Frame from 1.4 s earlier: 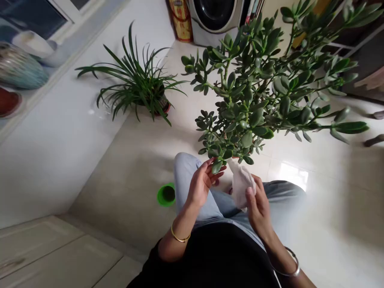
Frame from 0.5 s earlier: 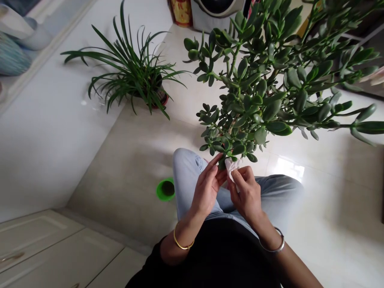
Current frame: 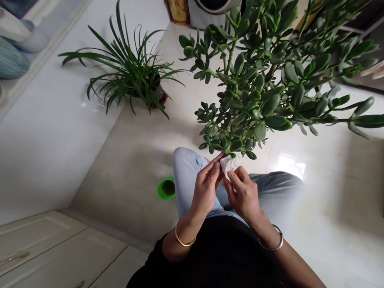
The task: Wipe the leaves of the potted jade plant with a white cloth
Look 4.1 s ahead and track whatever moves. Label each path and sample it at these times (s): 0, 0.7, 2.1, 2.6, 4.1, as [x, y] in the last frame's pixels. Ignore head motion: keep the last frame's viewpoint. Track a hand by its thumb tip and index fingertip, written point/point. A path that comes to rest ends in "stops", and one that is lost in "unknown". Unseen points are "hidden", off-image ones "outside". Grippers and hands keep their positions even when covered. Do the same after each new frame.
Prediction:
white cloth: [228, 166] [230, 164] hidden [232, 183] [232, 185]
right hand: [227, 177]/[222, 175] [231, 172]/[225, 166] unknown

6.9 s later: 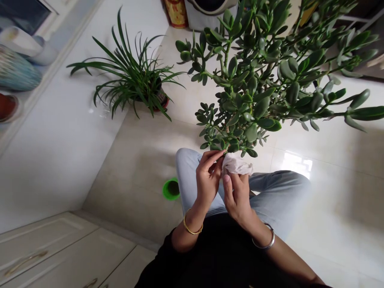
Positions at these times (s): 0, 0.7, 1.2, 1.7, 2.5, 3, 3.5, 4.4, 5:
white cloth: [236, 166] [239, 163] [239, 161] [240, 162] [239, 165] [239, 167] [248, 152] [248, 156] [245, 159]
left hand: [222, 159]/[227, 151] [223, 159]/[228, 151] [223, 158]/[227, 151] [222, 158]/[227, 149] [224, 158]/[227, 150] [226, 159]/[231, 150] [225, 161]/[232, 151] [224, 160]/[227, 149] [230, 160]/[236, 145]
right hand: [224, 176]/[219, 179] [224, 176]/[220, 170] [222, 174]/[222, 166] [222, 175]/[221, 165] unknown

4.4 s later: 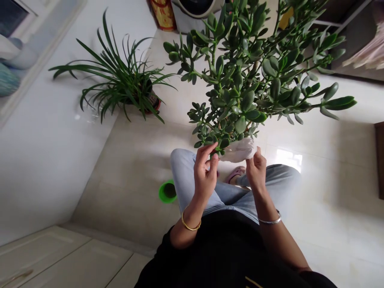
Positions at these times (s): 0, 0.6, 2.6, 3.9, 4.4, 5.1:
white cloth: [239, 150] [236, 153] hidden [245, 155] [249, 158] [239, 155]
left hand: [217, 155]/[218, 144] [222, 155]/[227, 140] [221, 151]/[231, 138] [221, 148]/[231, 134] [222, 148]/[229, 134] [224, 156]/[233, 136]
right hand: [245, 150]/[241, 152] [234, 155]/[235, 148] unknown

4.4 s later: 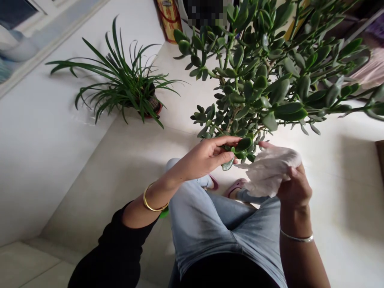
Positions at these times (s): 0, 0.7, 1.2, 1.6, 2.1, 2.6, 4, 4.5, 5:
white cloth: [270, 170] [256, 166] [253, 165] [256, 156] [253, 161] [255, 156] [250, 158] [252, 173] [246, 176]
left hand: [237, 156]/[244, 139] [239, 166]/[249, 142] [238, 167]/[249, 143] [238, 165]/[248, 140] [239, 166]/[250, 142] [239, 165]/[249, 140] [237, 166]/[247, 142] [238, 161]/[243, 142] [239, 147]/[237, 146]
right hand: [282, 165]/[265, 155] [257, 173]/[244, 160] [255, 173]/[251, 179] [260, 166]/[248, 161] [256, 170]/[259, 178] [257, 167]/[247, 162] [252, 166]/[241, 151] [249, 165]/[242, 159] [241, 169]/[237, 169]

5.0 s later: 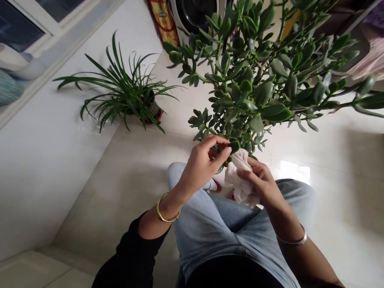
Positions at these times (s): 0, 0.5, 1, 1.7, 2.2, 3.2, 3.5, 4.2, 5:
white cloth: [241, 177] [247, 171] [242, 173] [236, 180] [245, 170] [237, 184] [234, 187] [234, 179] [227, 184]
left hand: [232, 149]/[231, 148] [232, 152]/[236, 143] [235, 147]/[232, 147] [237, 146]/[231, 148] [235, 147]/[230, 148] [213, 152]/[217, 139] [196, 155]/[199, 145] [214, 163]/[220, 164] [209, 159]/[217, 156]
right hand: [235, 170]/[233, 170] [244, 164]/[234, 157] [234, 173]/[234, 169] [227, 178]/[229, 175] [239, 166]/[233, 159] [235, 181]/[232, 173] [231, 182]/[231, 177] [230, 181]/[235, 189] [223, 189]/[223, 190]

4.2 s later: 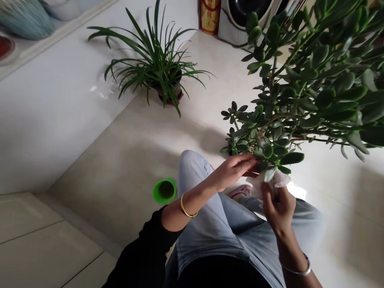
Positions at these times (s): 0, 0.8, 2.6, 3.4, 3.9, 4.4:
white cloth: [268, 184] [257, 186] [260, 192] [261, 210] [244, 201] [240, 176]
left hand: [258, 162]/[266, 165] [259, 157]/[266, 156] [271, 164]/[261, 161] [266, 175]/[256, 168] [234, 192]/[227, 191] [245, 166]/[250, 168]
right hand: [264, 185]/[266, 195] [252, 191]/[251, 192] [255, 196]/[253, 199] [262, 207]/[253, 212] [263, 216]/[254, 216] [257, 197]/[256, 188]

